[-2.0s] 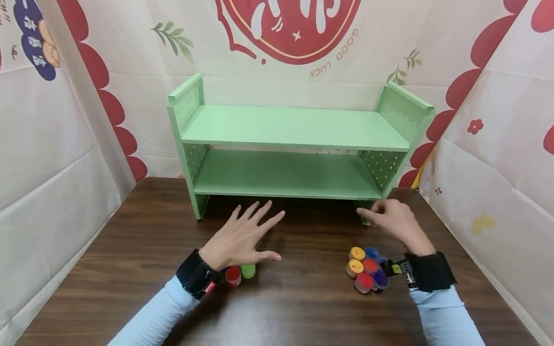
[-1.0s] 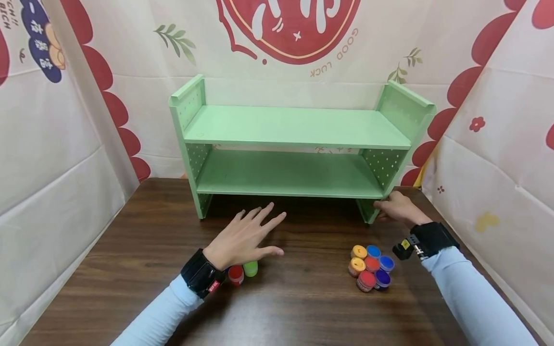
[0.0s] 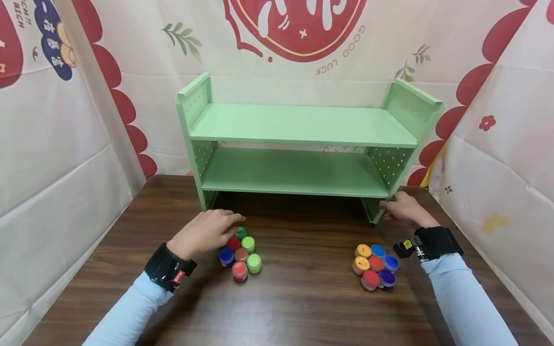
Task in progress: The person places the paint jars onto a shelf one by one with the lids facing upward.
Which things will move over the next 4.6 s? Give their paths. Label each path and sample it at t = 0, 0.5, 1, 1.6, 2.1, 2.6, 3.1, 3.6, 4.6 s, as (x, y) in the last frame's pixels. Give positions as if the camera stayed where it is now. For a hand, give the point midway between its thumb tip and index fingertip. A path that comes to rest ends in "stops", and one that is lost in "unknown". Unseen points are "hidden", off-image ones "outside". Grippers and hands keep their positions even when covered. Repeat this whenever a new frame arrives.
dark green paint jar: (241, 233) (241, 234) (234, 229) (234, 227) (232, 225) (229, 212) (222, 175) (208, 123) (213, 121)
left hand: (250, 226) (248, 233) (242, 226) (246, 225) (244, 224) (241, 212) (232, 175) (218, 121) (215, 117)

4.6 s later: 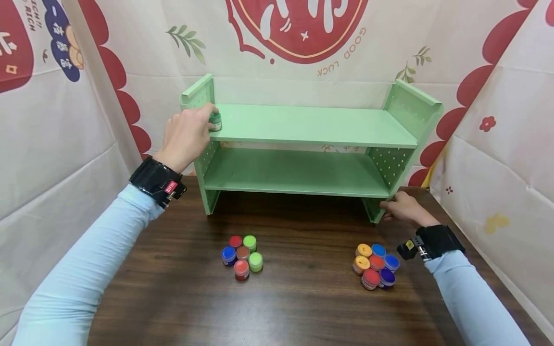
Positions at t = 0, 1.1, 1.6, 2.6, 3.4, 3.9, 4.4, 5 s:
lime green paint jar: (250, 244) (250, 244) (251, 243) (250, 230) (250, 229) stops
left hand: (218, 117) (246, 190) (262, 242) (263, 225) (260, 230) (262, 226) stops

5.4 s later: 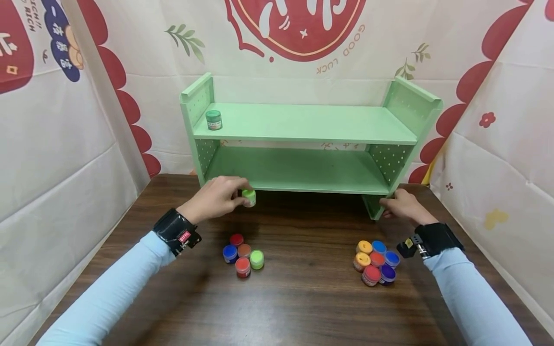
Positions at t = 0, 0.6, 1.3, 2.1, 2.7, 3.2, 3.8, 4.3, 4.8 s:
lime green paint jar: (248, 198) (237, 141) (235, 121) stops
left hand: (260, 199) (247, 142) (246, 119) (247, 119) (245, 119) (242, 143) (254, 209) (249, 235) (248, 232)

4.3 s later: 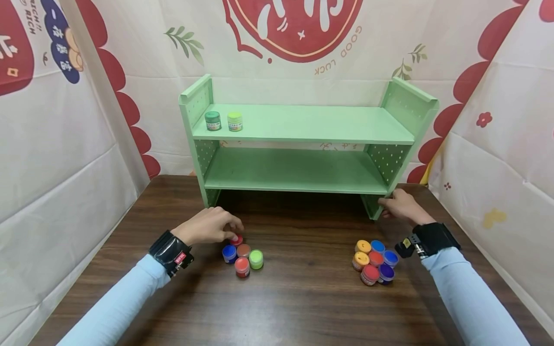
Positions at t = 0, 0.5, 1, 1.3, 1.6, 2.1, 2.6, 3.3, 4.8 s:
dark red paint jar: (236, 240) (239, 236) (240, 230) (240, 229) (240, 229) (240, 228) (240, 226) (240, 225) (253, 126)
left hand: (248, 235) (248, 232) (250, 221) (252, 226) (250, 229) (252, 230) (252, 228) (250, 224) (264, 124)

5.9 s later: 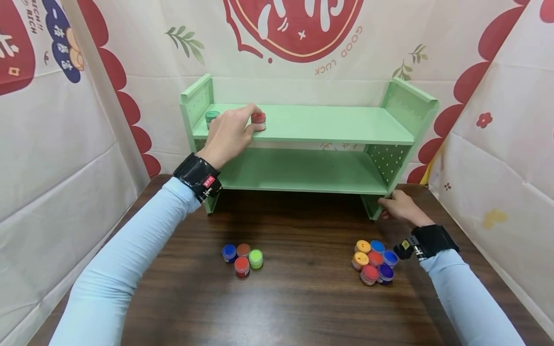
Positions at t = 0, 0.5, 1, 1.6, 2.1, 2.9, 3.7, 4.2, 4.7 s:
blue paint jar: (229, 254) (229, 254) (229, 254) (229, 254) (229, 253) (240, 232) (247, 225) (246, 223) (247, 220)
left hand: (272, 123) (271, 122) (264, 128) (257, 224) (240, 252) (249, 233) (258, 225) (258, 222) (258, 220)

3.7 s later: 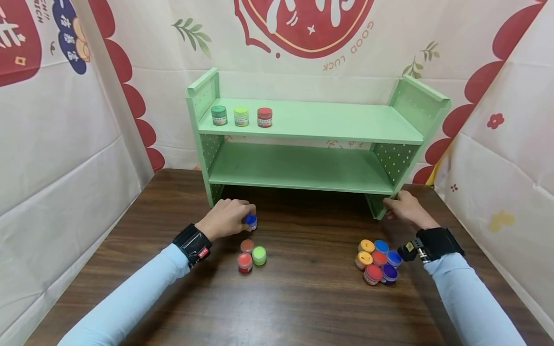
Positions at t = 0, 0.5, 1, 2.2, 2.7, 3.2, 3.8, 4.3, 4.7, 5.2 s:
blue paint jar: (251, 222) (251, 220) (251, 217) (270, 176) (287, 128) (289, 120) stops
left hand: (262, 222) (262, 220) (262, 217) (282, 175) (299, 129) (303, 120) (302, 119) (301, 118) (294, 126) (286, 176)

